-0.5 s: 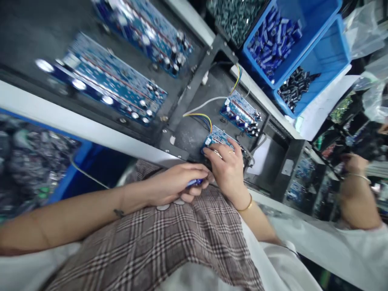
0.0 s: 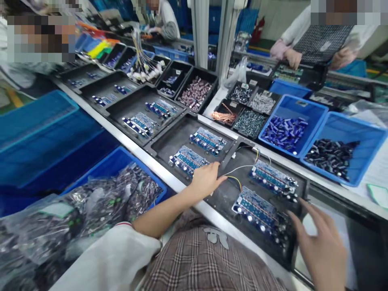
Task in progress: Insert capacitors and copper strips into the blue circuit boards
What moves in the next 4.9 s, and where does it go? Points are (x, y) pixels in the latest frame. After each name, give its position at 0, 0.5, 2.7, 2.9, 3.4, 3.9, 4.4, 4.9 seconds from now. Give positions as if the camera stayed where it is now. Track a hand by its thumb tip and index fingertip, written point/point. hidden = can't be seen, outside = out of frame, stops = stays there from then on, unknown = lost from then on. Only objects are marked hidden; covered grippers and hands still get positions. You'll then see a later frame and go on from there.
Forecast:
black tray with two blue circuit boards: (255, 198) (265, 197) (197, 141) stops
black tray with two blue circuit boards: (361, 247) (361, 247) (314, 227) (275, 204) (257, 184) stops
bunch of copper strips: hidden hidden hidden hidden (282, 172) (271, 178) (248, 175) (251, 165)
copper strip: hidden hidden hidden hidden hidden (282, 191) (275, 170) (265, 169)
right hand: (283, 211)/(293, 197) (314, 223)/(318, 211) (258, 222)/(258, 211) (233, 205)/(233, 194) (290, 184)/(285, 183) (299, 194)/(293, 192) (287, 174)/(278, 171) (273, 169)/(263, 168)

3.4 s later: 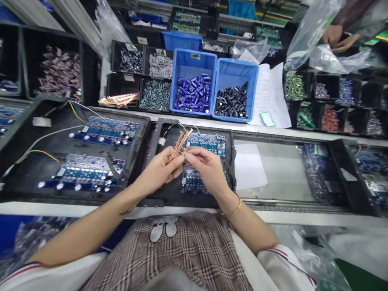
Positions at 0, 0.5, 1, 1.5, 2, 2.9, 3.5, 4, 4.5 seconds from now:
bunch of copper strips: (179, 145) (181, 154) (169, 158) (165, 147) (168, 150) (163, 151) (166, 157) (168, 166) hidden
copper strip: hidden (192, 160) (194, 139) (191, 141) (191, 140) (190, 141) (198, 143) stops
left hand: (186, 157)/(180, 159) (186, 165)/(183, 169) (170, 164)/(171, 169) (169, 152)/(166, 161) (168, 151)/(169, 156) (165, 160)/(161, 167) (161, 167)/(165, 171) (164, 175)/(163, 179) unknown
right hand: (185, 155)/(184, 155) (199, 159)/(197, 159) (200, 139)/(194, 140) (194, 138)/(188, 141) (192, 140)/(188, 143) (190, 149)/(188, 151) (201, 176)/(192, 175) (202, 178)/(194, 178) (184, 203)/(182, 196)

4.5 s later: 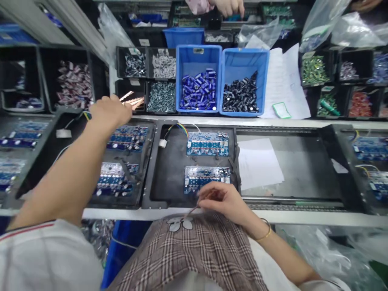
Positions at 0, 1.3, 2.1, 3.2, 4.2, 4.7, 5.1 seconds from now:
handful of black capacitors: hidden hidden (210, 176) (217, 168) (217, 171) (222, 166) (221, 173)
right hand: (199, 206)/(196, 199) (221, 188)/(211, 184) (223, 165)/(216, 157) (231, 139)/(227, 143) (231, 149)/(229, 149) (229, 161)/(222, 158) (236, 143)/(234, 144)

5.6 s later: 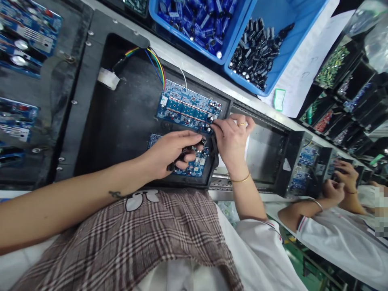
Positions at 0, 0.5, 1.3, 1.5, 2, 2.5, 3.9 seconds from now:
handful of black capacitors: (185, 155) (180, 180) (163, 178) (164, 180) (171, 208) (167, 206) (178, 204)
left hand: (202, 139)/(201, 142) (198, 170)/(205, 167) (181, 165)/(184, 165) (180, 162)/(178, 170) (191, 191)/(194, 198) (189, 190)/(192, 196) (194, 196)/(191, 201)
right hand: (215, 124)/(214, 123) (221, 134)/(217, 128) (221, 133)/(218, 134) (217, 132)/(212, 134) (200, 171)/(197, 166) (197, 165)/(204, 167) (198, 180)/(196, 174)

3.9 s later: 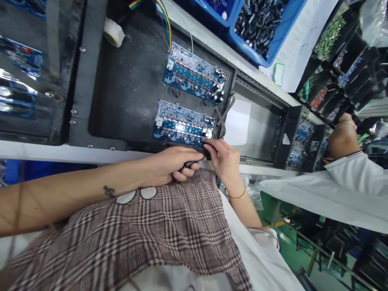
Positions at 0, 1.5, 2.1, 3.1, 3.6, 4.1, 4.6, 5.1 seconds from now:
handful of black capacitors: (190, 164) (197, 146) hidden hidden hidden hidden hidden hidden
handful of blue capacitors: hidden hidden hidden hidden (177, 155) (178, 167) (180, 151) (161, 120)
left hand: (205, 157)/(203, 160) (200, 145)/(201, 147) outside unknown
right hand: (207, 146)/(204, 142) (212, 147)/(207, 137) (220, 148)/(216, 144) (214, 150)/(212, 147) (214, 150)/(209, 149) (213, 150)/(209, 149) (206, 146)/(198, 130) (200, 90)/(197, 88)

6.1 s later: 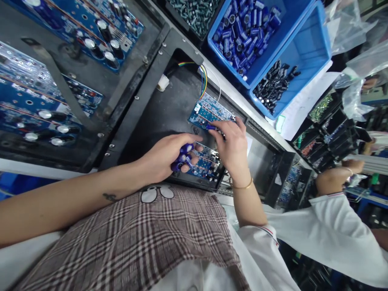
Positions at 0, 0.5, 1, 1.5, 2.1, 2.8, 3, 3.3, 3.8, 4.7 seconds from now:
handful of blue capacitors: (182, 157) (177, 150) (177, 154) (176, 159) (170, 159) (162, 215) (160, 213) (155, 213) (151, 216) (136, 224)
left hand: (198, 141)/(204, 140) (191, 136)/(191, 139) (185, 128)/(186, 147) (185, 138)/(193, 140) (183, 129)/(177, 153) (185, 199)/(178, 208) (177, 202)/(177, 201) (169, 201)/(173, 198) (164, 203)/(171, 203) (154, 205)/(160, 210)
right hand: (210, 132)/(207, 128) (210, 126)/(206, 123) (199, 136)/(193, 121) (200, 119)/(197, 117) (186, 140)/(183, 127) (196, 180)/(193, 176) (194, 182)/(191, 176) (192, 186)/(188, 178) (185, 178)/(179, 172) (164, 173)/(164, 168)

